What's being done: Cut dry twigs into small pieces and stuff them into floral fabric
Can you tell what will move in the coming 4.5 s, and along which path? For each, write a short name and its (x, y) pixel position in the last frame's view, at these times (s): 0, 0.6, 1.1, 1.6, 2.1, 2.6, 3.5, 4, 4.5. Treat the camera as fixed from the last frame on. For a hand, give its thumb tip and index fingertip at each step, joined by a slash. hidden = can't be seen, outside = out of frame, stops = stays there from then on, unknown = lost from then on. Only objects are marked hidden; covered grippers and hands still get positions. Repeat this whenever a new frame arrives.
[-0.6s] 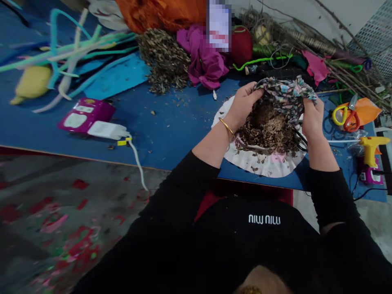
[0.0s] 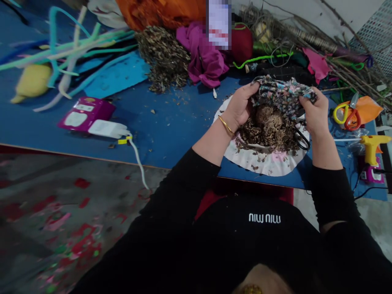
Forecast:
dark floral fabric: (284, 95) (295, 93) (295, 89) (289, 89) (290, 89) (272, 86) (280, 95) (348, 87) (319, 98)
left hand: (262, 80)/(267, 89) (275, 99)/(271, 98) (267, 87)/(263, 89) (256, 81)/(257, 80) (265, 86)/(267, 79) (265, 84)/(265, 76) (280, 100)/(273, 94) (265, 80)/(265, 84) (275, 125)/(277, 116)
right hand: (296, 95)/(300, 99) (315, 85)/(303, 85) (321, 84)/(317, 83) (313, 87)/(312, 83) (308, 91)/(314, 75) (289, 102)/(290, 83) (275, 111)/(283, 84) (346, 88)/(354, 76) (302, 118)/(304, 118)

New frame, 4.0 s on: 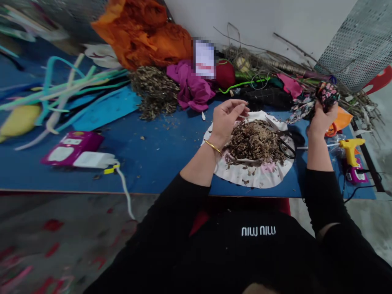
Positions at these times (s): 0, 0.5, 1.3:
dark floral fabric: (320, 100) (298, 111) (298, 111)
left hand: (245, 102)/(246, 105) (262, 139)/(263, 130) (255, 126)/(257, 127)
right hand: (318, 101)/(323, 91) (285, 130)/(288, 129) (290, 145)/(288, 144)

